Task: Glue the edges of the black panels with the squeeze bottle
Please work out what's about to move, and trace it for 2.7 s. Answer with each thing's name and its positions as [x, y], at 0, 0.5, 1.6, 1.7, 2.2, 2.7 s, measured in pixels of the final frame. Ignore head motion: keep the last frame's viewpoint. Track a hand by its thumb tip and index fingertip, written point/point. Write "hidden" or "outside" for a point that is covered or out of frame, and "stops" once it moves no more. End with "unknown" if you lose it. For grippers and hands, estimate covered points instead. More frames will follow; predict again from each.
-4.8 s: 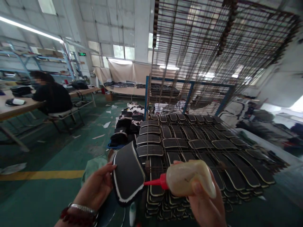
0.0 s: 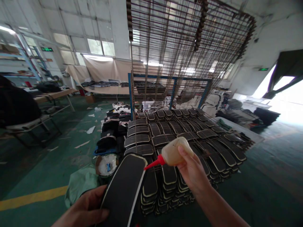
squeeze glue bottle with red nozzle: [174, 153] [169, 161] [164, 186] [162, 186] [156, 154] [166, 161]
black panel with white edging: [124, 191] [121, 193] [113, 192] [114, 190] [134, 191] [138, 191]
left hand: [113, 212]/[124, 193] [117, 200]/[125, 183] [115, 182]/[116, 172] [114, 180]/[114, 172] [128, 190]/[132, 176] [133, 194]/[136, 177]
right hand: [179, 146]/[177, 145] [173, 154]/[172, 150] [168, 183]/[166, 169] [166, 181]/[164, 171] [160, 149]/[161, 147] [169, 157]/[168, 148]

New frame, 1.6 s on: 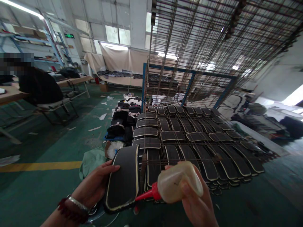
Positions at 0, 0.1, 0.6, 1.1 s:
squeeze glue bottle with red nozzle: [176, 183] [173, 182] [168, 150] [179, 158]
black panel with white edging: [124, 177] [124, 176] [142, 180] [147, 181]
left hand: [125, 168]/[126, 159] [124, 166]/[125, 159] [137, 179]/[141, 165] [142, 183]/[146, 168]
right hand: [182, 182]/[178, 166] [179, 179]/[175, 167] [174, 146]/[174, 143] [182, 155]/[181, 146]

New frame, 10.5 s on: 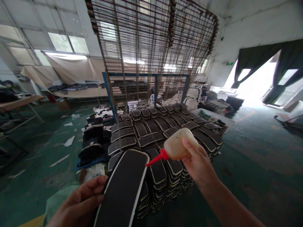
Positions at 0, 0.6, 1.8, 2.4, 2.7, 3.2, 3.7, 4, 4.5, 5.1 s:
squeeze glue bottle with red nozzle: [178, 146] [167, 159] [167, 165] [161, 176] [154, 183] [170, 136] [164, 164] [149, 183] [162, 185] [162, 173]
black panel with white edging: [123, 190] [117, 193] [114, 175] [114, 174] [113, 174] [121, 168] [127, 162] [131, 158] [131, 163] [136, 170]
left hand: [112, 196]/[109, 181] [112, 182]/[113, 172] [99, 178]/[95, 172] [99, 179]/[96, 173] [98, 180]/[97, 172] unknown
right hand: [184, 137]/[180, 139] [172, 152]/[170, 146] [173, 163]/[174, 150] [167, 174]/[167, 159] [160, 178]/[160, 165] [173, 133]/[176, 129] [168, 158]/[167, 156] [158, 176]/[152, 171] [171, 173]/[158, 165] [167, 162]/[157, 155]

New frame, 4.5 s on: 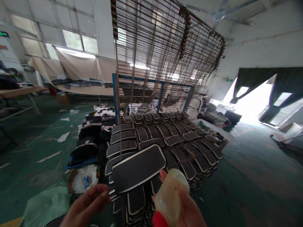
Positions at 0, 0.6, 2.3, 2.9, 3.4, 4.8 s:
squeeze glue bottle with red nozzle: [170, 197] [171, 184] [181, 143] [178, 161] [175, 180] [164, 172]
black panel with white edging: [138, 169] [143, 178] [137, 183] [135, 191] [130, 202] [136, 204]
left hand: [112, 195]/[110, 188] [142, 184]/[141, 171] [130, 186]/[130, 176] [131, 188]/[134, 177] [128, 188]/[132, 179] [133, 195]/[137, 183]
right hand: [181, 185]/[165, 174] [179, 173]/[164, 163] [183, 138]/[184, 134] [182, 157]/[182, 148] [180, 180]/[179, 163] [166, 172]/[168, 160]

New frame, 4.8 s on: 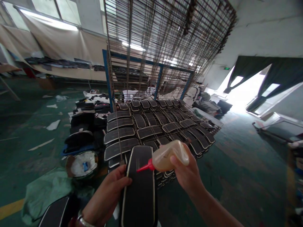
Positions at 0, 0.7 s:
squeeze glue bottle with red nozzle: [168, 157] [185, 157]
black panel with white edging: [140, 187] [147, 172]
left hand: [137, 178]/[139, 168] [144, 167]/[143, 159]
right hand: [170, 157]/[171, 145] [190, 153]/[180, 151]

